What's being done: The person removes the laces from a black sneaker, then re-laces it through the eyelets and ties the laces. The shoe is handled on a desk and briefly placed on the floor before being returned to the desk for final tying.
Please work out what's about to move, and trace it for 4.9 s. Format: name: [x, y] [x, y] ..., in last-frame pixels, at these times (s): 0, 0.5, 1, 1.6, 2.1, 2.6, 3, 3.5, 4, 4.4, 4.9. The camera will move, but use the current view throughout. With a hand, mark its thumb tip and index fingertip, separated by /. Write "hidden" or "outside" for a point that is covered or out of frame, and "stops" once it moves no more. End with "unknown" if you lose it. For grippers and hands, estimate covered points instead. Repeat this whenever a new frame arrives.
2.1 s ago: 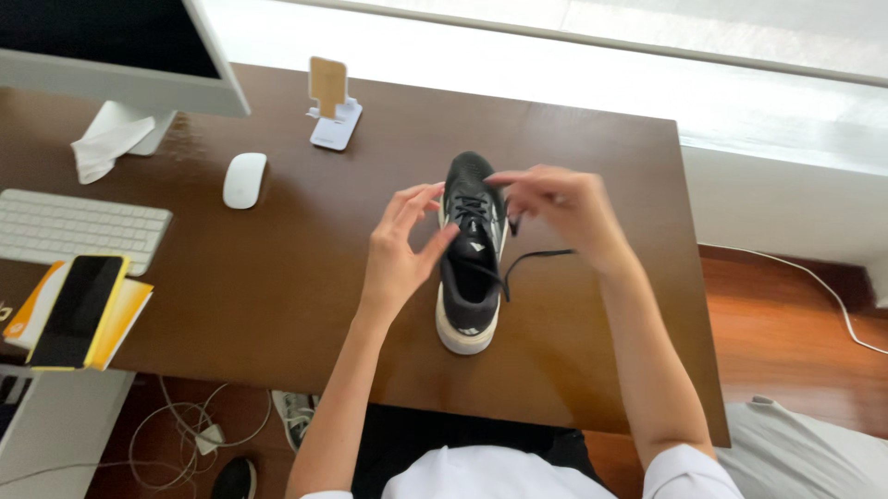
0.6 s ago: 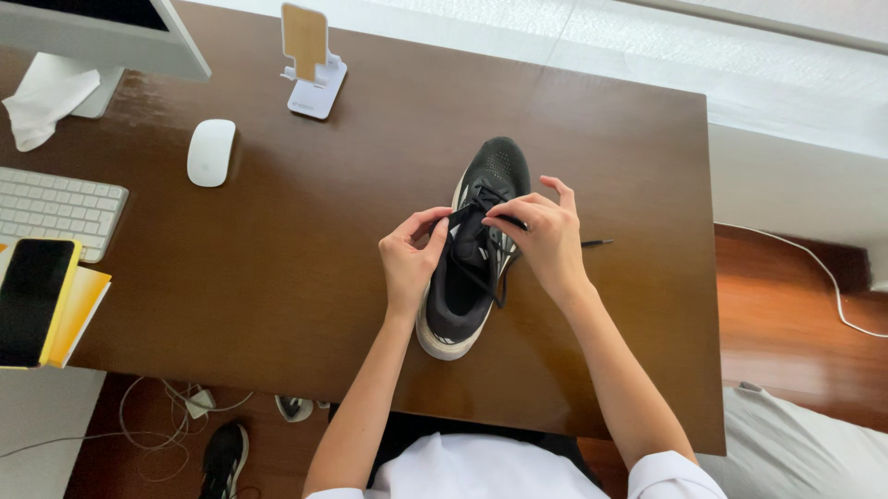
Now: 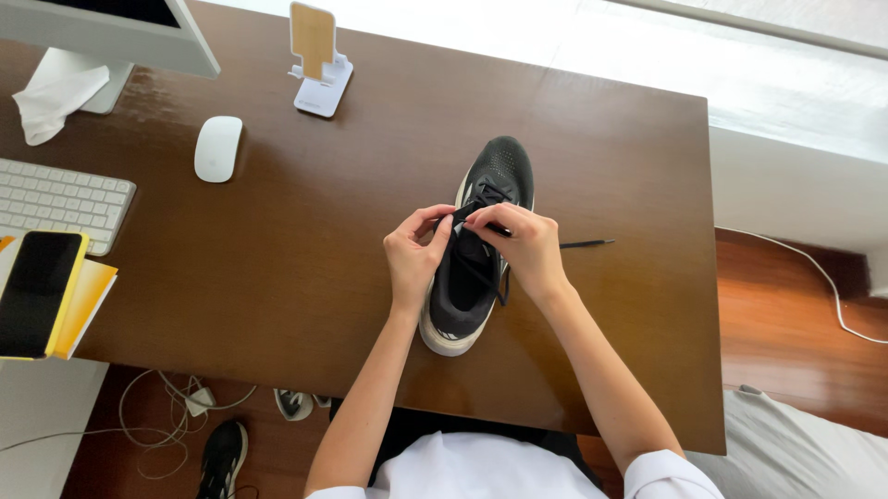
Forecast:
black shoelace: [488, 226] [486, 225] [489, 224] [492, 224] [505, 195] [472, 212] [440, 208] [465, 212] [447, 210] [496, 204] [472, 196]
left hand: [448, 217]/[451, 206] [451, 215]/[455, 205] [450, 217]/[454, 209] [445, 216]/[450, 211] [402, 197]/[405, 196] [414, 188]/[417, 189] [137, 232]/[132, 231] [422, 226]/[423, 205] [357, 218]/[357, 220] [459, 250]/[443, 197] [449, 231]/[453, 203]
right hand: [473, 225]/[481, 224] [476, 228]/[480, 222] [485, 205]/[488, 199] [485, 206]/[495, 192] [674, 137]/[660, 135] [457, 271]/[427, 248] [463, 264]/[432, 238] [460, 266]/[433, 238] [464, 258]/[439, 230] [604, 185]/[598, 180] [479, 254]/[492, 209]

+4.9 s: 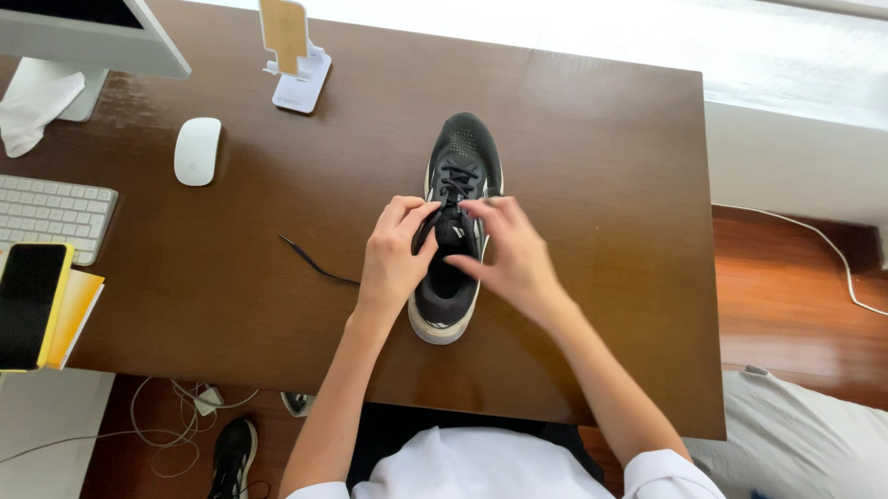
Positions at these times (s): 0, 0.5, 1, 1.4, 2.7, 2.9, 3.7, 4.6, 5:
black shoelace: [455, 194] [455, 194] [457, 194] [465, 197] [511, 178] [553, 211] [496, 193] [517, 187] [518, 182]
left hand: [434, 230]/[436, 202] [424, 227]/[433, 213] [426, 210]/[430, 196] [440, 238]/[424, 197] [422, 200]/[429, 178] [443, 206]/[455, 186] [455, 218]/[436, 233] [469, 213]/[460, 220] [472, 222]/[465, 211]
right hand: [466, 252]/[476, 206] [471, 243]/[472, 218] [469, 241]/[471, 218] [521, 213]/[513, 198] [863, 254]/[845, 258] [817, 203]/[798, 206] [485, 210]/[491, 204] [501, 188]/[495, 186] [499, 186]/[492, 181]

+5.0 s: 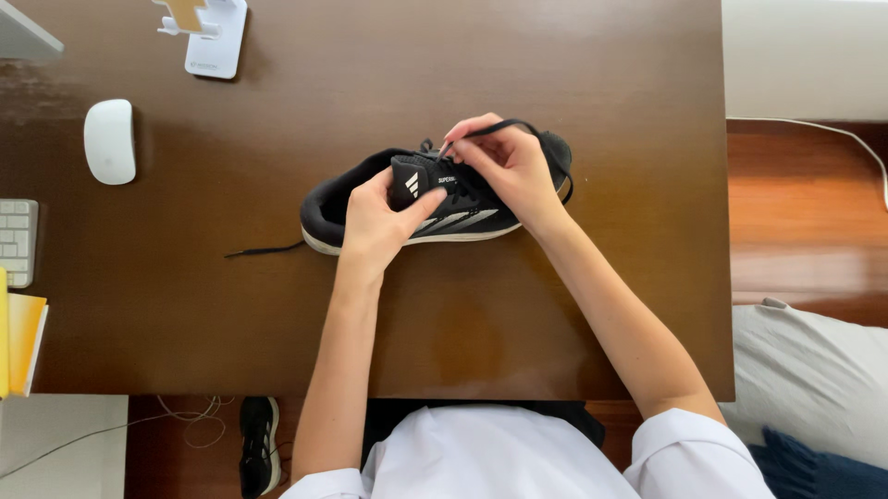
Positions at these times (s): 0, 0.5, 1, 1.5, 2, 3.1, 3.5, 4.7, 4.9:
black sneaker with white sole: [437, 194] [438, 196] [437, 194] [437, 194] [437, 194] [433, 200] [429, 179] [406, 157] [408, 158]
black shoelace: [483, 139] [484, 142] [480, 142] [478, 143] [478, 146] [475, 159] [458, 139] [443, 114] [445, 113]
left hand: [436, 190]/[429, 177] [439, 197]/[430, 173] [444, 193]/[425, 173] [446, 190]/[421, 171] [444, 189]/[421, 173] [445, 179]/[423, 173] [414, 159]/[418, 161] [415, 145]/[416, 135] [413, 145]/[416, 135]
right hand: [463, 143]/[454, 139] [463, 151]/[458, 143] [457, 154]/[455, 150] [455, 160]/[453, 151] [455, 163]/[455, 153] [456, 174]/[447, 162] [460, 183]/[470, 90] [437, 156]/[445, 146] [436, 160]/[444, 151]

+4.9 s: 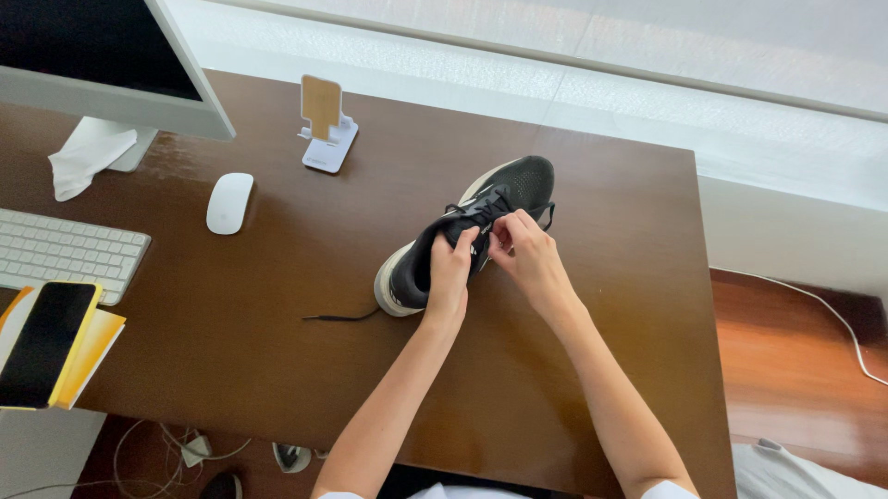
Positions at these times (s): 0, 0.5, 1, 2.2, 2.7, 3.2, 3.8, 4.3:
black shoelace: [491, 211] [495, 219] [486, 211] [491, 215] [521, 223] [486, 213] [486, 209] [488, 221]
left hand: [471, 227]/[472, 221] [461, 224]/[464, 219] [461, 225]/[464, 217] [448, 216]/[456, 212] [438, 214]/[447, 211] [445, 213]/[453, 209] [452, 213]/[460, 213] [453, 215]/[460, 212]
right hand: [490, 237]/[496, 232] [525, 275]/[529, 269] [481, 249]/[488, 246] [511, 274]/[509, 270] [886, 229]/[865, 239] [566, 232]/[572, 210] [492, 256]/[492, 253] [510, 282]/[519, 282]

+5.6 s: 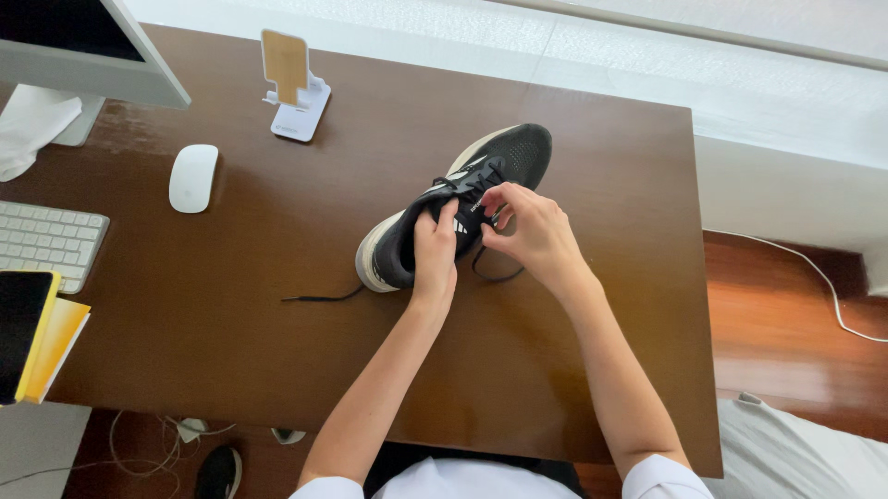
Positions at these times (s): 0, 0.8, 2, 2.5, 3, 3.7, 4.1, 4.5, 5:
left hand: [451, 199]/[458, 195] [459, 212]/[466, 209] [472, 212]/[475, 211] [470, 210]/[471, 209] [471, 211]/[474, 205] [464, 204]/[463, 200] [446, 198]/[450, 192] [455, 202]/[453, 196] [445, 207]/[460, 201]
right hand: [483, 228]/[489, 203] [483, 200]/[488, 199] [496, 196]/[498, 175] [489, 203]/[498, 190] [491, 204]/[498, 166] [490, 223]/[497, 205] [496, 228]/[496, 222] [489, 225]/[497, 219] [475, 229]/[493, 197]

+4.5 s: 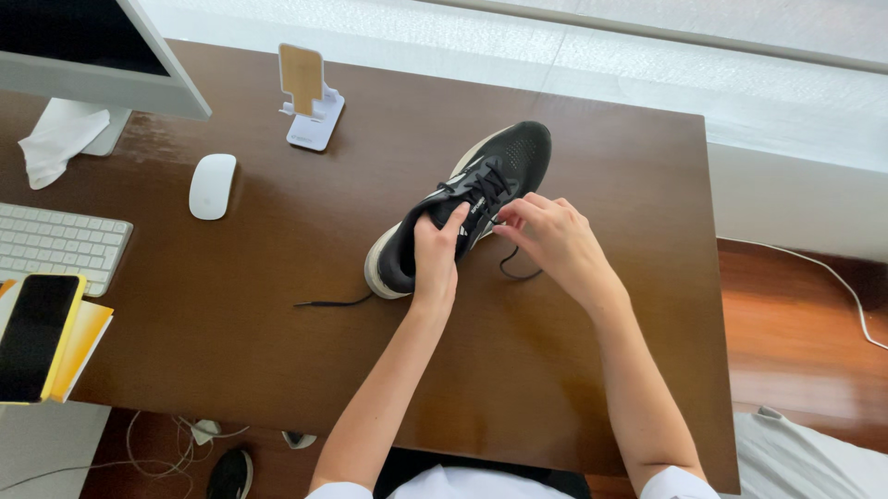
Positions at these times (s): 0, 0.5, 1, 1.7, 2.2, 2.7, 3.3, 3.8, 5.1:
black sneaker with white sole: [459, 209] [464, 216] [486, 215] [477, 233] [464, 256] [467, 257] [469, 256] [465, 263] [459, 265]
black shoelace: [487, 194] [492, 192] [506, 196] [490, 221] [469, 241] [470, 234] [478, 228] [474, 234] [467, 233]
left hand: [464, 205]/[462, 199] [454, 210]/[469, 204] [482, 226]/[493, 207] [451, 242]/[464, 221] [443, 262]/[452, 241] [446, 260]/[452, 241] [450, 253]/[459, 244] [448, 253]/[457, 244] [451, 253]/[448, 253]
right hand: [498, 228]/[506, 222] [484, 232]/[502, 200] [497, 233]/[508, 201] [498, 261]/[499, 234] [496, 277]/[487, 253] [480, 262]/[480, 250] [481, 254]/[485, 250] [476, 264]/[478, 258] [470, 262]/[471, 253]

